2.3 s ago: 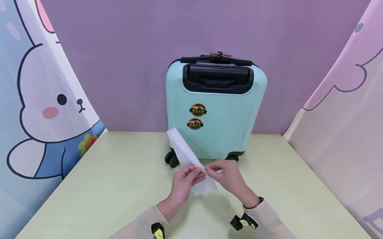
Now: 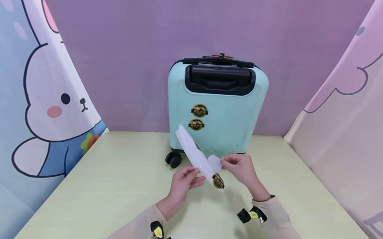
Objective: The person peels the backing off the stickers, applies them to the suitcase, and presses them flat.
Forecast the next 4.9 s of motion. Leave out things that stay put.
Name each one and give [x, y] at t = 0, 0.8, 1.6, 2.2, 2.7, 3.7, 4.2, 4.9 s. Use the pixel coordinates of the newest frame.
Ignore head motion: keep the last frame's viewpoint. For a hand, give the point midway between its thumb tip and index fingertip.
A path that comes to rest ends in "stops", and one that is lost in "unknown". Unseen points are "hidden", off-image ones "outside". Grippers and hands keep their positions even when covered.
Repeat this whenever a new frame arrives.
white sticker backing sheet: [199, 157] [191, 163] [193, 177] [194, 185] stops
left hand: [199, 170] [196, 172] [195, 176] [194, 178] [194, 177] [197, 166] [199, 162] [203, 164]
right hand: [219, 162] [224, 161] [222, 163] [220, 163] [220, 162] [218, 160] [213, 164] [211, 170]

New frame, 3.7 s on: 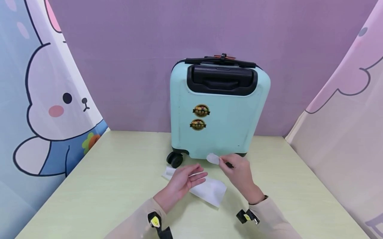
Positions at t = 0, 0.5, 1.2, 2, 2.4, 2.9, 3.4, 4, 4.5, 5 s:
round gold and black sticker: [213, 159] [209, 161] [209, 163] [208, 166] [206, 164] [206, 165] [207, 166] [206, 166] stops
right hand: [219, 160] [215, 164] [213, 170] [211, 175] [213, 173] [215, 167] [214, 165] stops

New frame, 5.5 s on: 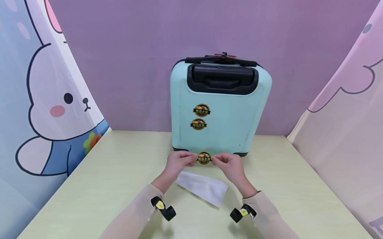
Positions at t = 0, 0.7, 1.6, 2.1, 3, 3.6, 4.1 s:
round gold and black sticker: [204, 158] [200, 149] [199, 139] [199, 137] stops
left hand: [196, 156] [192, 147] [191, 137] stops
right hand: [211, 159] [206, 149] [204, 140] [204, 139] [202, 139] [204, 140] [205, 142]

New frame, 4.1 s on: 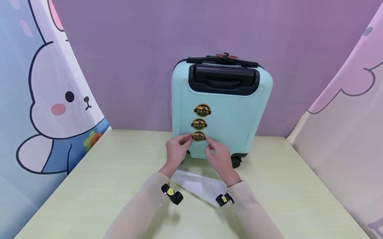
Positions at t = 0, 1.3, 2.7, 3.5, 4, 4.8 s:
left hand: [191, 137] [184, 138] [183, 134] [182, 135] [181, 137] [187, 150]
right hand: [205, 142] [212, 141] [195, 130] [202, 139] [215, 141] [223, 148]

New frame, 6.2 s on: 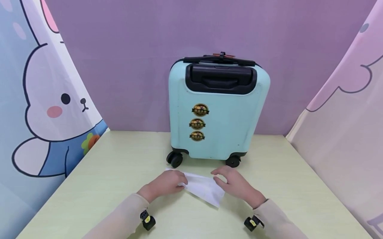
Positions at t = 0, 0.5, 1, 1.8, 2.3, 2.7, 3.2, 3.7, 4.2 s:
white sticker backing sheet: [196, 186] [196, 186] [199, 182] [202, 166] [203, 153] [203, 145] [201, 142] [196, 142] [190, 148]
round gold and black sticker: hidden hidden hidden [195, 177] [201, 166] [204, 159] [206, 156] [204, 155] [202, 157]
left hand: [183, 187] [179, 188] [185, 184] [190, 174] [193, 163] [195, 158] [198, 158] [199, 161] [199, 161]
right hand: [212, 176] [211, 184] [215, 174] [214, 168] [207, 167] [203, 167] stops

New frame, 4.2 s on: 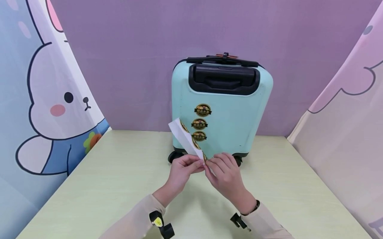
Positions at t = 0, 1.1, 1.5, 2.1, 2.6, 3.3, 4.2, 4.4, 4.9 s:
white sticker backing sheet: [193, 148] [193, 155] [193, 154] [197, 155] [198, 155] [199, 156] [193, 159] [192, 159] [189, 165]
round gold and black sticker: [205, 157] [206, 165] [207, 163] [209, 162] [211, 163] [214, 161] [218, 159] stops
left hand: [201, 161] [201, 163] [200, 163] [200, 163] [200, 163] [199, 163] [197, 164] [197, 165] [197, 169]
right hand: [204, 165] [208, 167] [210, 166] [214, 164] [217, 164] [220, 162] [225, 161] stops

